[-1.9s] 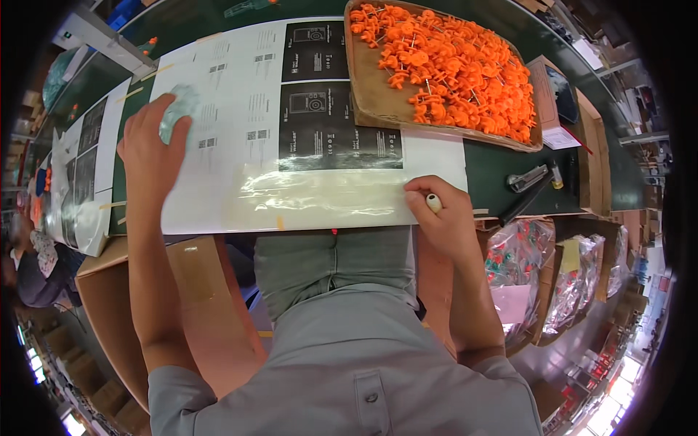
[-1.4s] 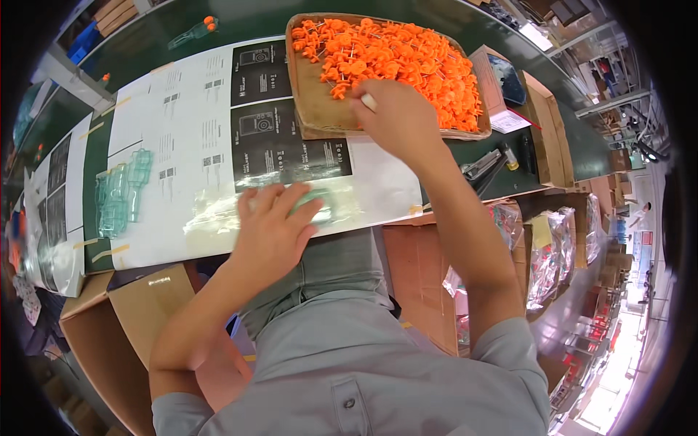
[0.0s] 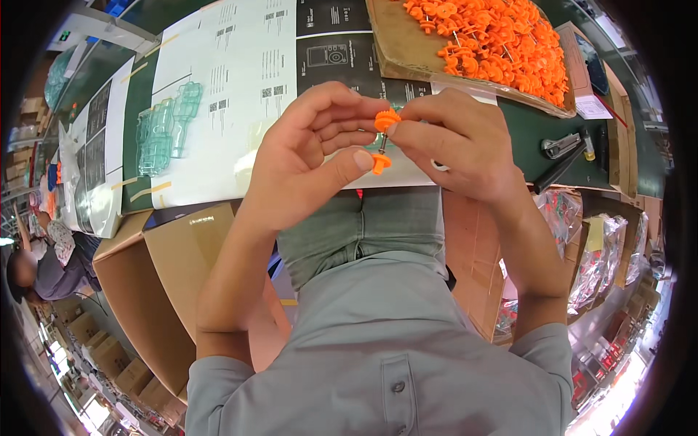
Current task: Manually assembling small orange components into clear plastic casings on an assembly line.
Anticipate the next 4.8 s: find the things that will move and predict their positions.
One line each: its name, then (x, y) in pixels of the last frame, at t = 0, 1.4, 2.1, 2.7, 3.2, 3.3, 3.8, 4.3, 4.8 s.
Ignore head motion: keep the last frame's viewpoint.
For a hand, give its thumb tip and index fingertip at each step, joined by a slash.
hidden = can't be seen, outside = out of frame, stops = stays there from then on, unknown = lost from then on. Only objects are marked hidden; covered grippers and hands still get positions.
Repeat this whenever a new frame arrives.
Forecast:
white needle-tip applicator bottle: (441, 165) (454, 164) (468, 150) (449, 123) (433, 112) (429, 110) (393, 114) (445, 135) (428, 136)
clear green plastic casing: (371, 143) (371, 143) (371, 143) (375, 134) (373, 133) (374, 133) (377, 133) (386, 132) (384, 131)
orange wheel pair on metal axle: (383, 142) (404, 156) (399, 150) (392, 130) stops
left hand: (366, 159)/(358, 92) (384, 179)/(384, 117) (391, 170)/(394, 124) (388, 145)/(388, 108) (385, 146)/(387, 108) (386, 146)/(388, 107) (388, 146)/(382, 104) (387, 146)/(389, 112) (386, 148)/(384, 109)
right hand: (407, 133)/(402, 131) (570, 115)/(534, 159) (579, 125)/(536, 160) (519, 85)/(483, 111) (493, 69)/(463, 96) (486, 59)/(458, 88) (416, 30)/(409, 64) (499, 96)/(464, 122) (431, 61)/(420, 99)

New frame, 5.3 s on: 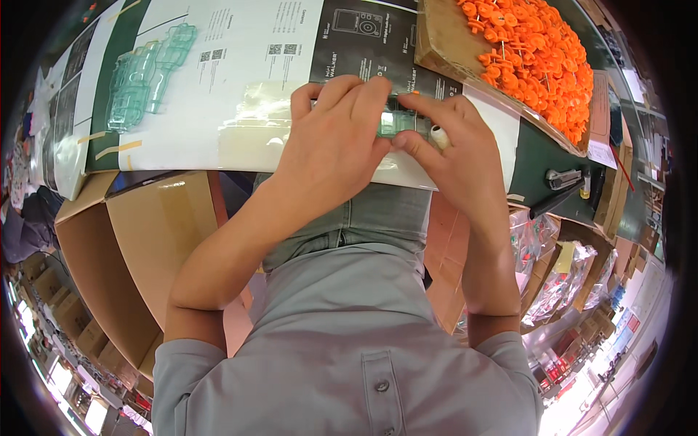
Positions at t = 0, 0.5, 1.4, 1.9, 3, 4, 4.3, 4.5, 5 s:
white needle-tip applicator bottle: (440, 137) (456, 156) (455, 151) (459, 151) (524, 29) (495, 173) (484, 193) (479, 198) (520, 185)
clear green plastic casing: (390, 122) (362, 3) outside outside outside outside outside outside hidden
orange wheel pair on metal axle: (410, 113) outside outside outside outside outside outside outside hidden
clear green plastic casing: (174, 49) (174, 49) (171, 47) (296, 56) (433, 158) (407, 134) stops
orange wheel pair on metal axle: hidden hidden hidden hidden hidden (443, 110) (445, 127) (434, 121) (432, 145)
left hand: (387, 141)/(391, 87) (353, 24)/outside (193, 66)/(180, 34) (294, 82)/(293, 48) (420, 202)/(444, 176) (435, 136)/(417, 73) (441, 144)/(425, 75) (424, 146)/(410, 71) (410, 175)/(420, 96)
right hand: (422, 126)/(424, 100) (435, 149)/(438, 129) (435, 145)/(438, 129) (443, 144)/(443, 132) (518, 26)/(522, 19) (475, 133)/(481, 125) (455, 150)/(468, 146) (439, 158)/(456, 153) (631, 204)/(593, 221)

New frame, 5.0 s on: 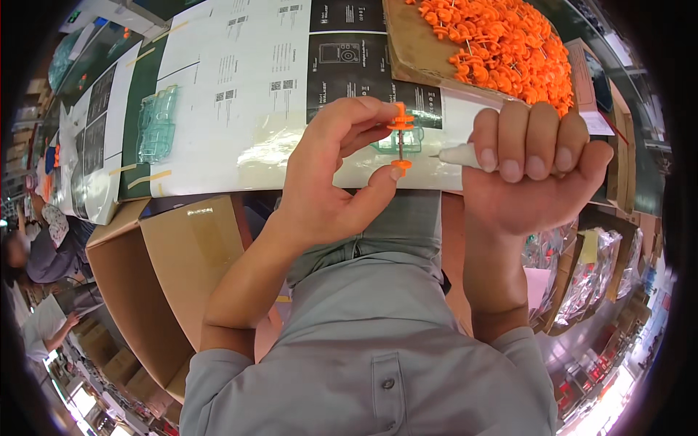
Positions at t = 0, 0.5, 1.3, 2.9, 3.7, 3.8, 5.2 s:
white needle-tip applicator bottle: (485, 157) (466, 159) (478, 152) (408, 117) (468, 139) (467, 139) (471, 113)
clear green plastic casing: (387, 141) (387, 141) (373, 137) (393, 135) stops
orange wheel pair on metal axle: (400, 141) (417, 154) (412, 136) (401, 133) stops
left hand: (391, 172)/(378, 102) (402, 182)/(394, 112) (406, 150)/(415, 116) (394, 150)/(396, 108) (403, 154)/(401, 117) stops
right hand: (605, 141)/(564, 168) (580, 117)/(551, 162) (577, 130)/(544, 157) (441, 48)/(435, 78) (525, 95)/(493, 123) (526, 101)/(492, 128) (466, 67)/(455, 82)

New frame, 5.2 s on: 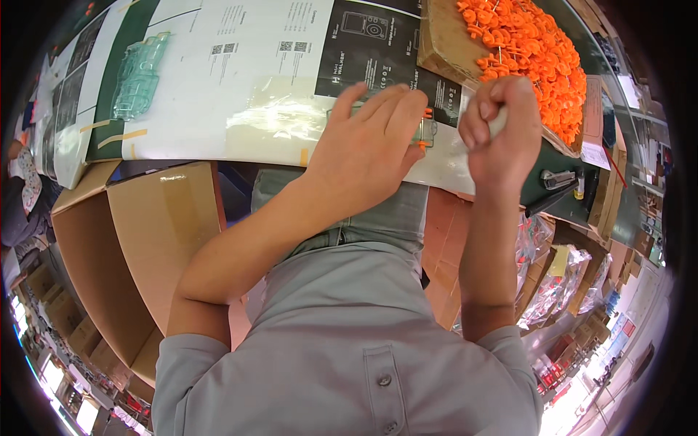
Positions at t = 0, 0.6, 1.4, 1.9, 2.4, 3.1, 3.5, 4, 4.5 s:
white needle-tip applicator bottle: (497, 122) (451, 149) (462, 160) (476, 158) (470, 160) (523, 83) (520, 73) (518, 190) (534, 169)
orange wheel pair on metal axle: (424, 128) (418, 128) outside outside outside outside hidden hidden hidden
clear green plastic casing: (137, 83) (137, 83) (137, 83) (144, 75) (258, 27) (430, 135) (383, 121) (404, 129) (404, 129)
orange wheel pair on metal axle: hidden hidden hidden hidden hidden hidden (493, 74) (483, 120) (453, 125)
left hand: (412, 150)/(420, 106) (399, 151)/(408, 106) outside (145, 59)/(132, 41) (249, 60)/(251, 16) (402, 155)/(437, 136) (364, 133)/(351, 71) (472, 149)/(468, 60) (433, 149)/(440, 68)
right hand: (505, 76)/(488, 87) (417, 144)/(423, 108) (445, 149)/(446, 133) (455, 149)/(455, 135) (450, 148)/(451, 138) (511, 75)/(511, 68) (507, 73)/(509, 70) (479, 142)/(494, 138) (627, 178)/(593, 198)

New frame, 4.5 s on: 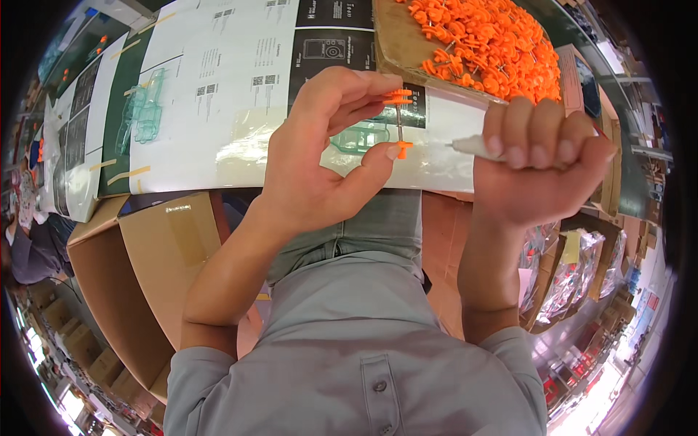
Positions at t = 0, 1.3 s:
white needle-tip applicator bottle: (496, 149) (466, 152)
clear green plastic casing: (356, 136) (339, 134)
orange wheel pair on metal axle: (399, 123) (381, 135)
left hand: (388, 149)/(373, 74) (366, 151)/(381, 112)
right hand: (601, 133)/(564, 163) (561, 114)/(525, 142)

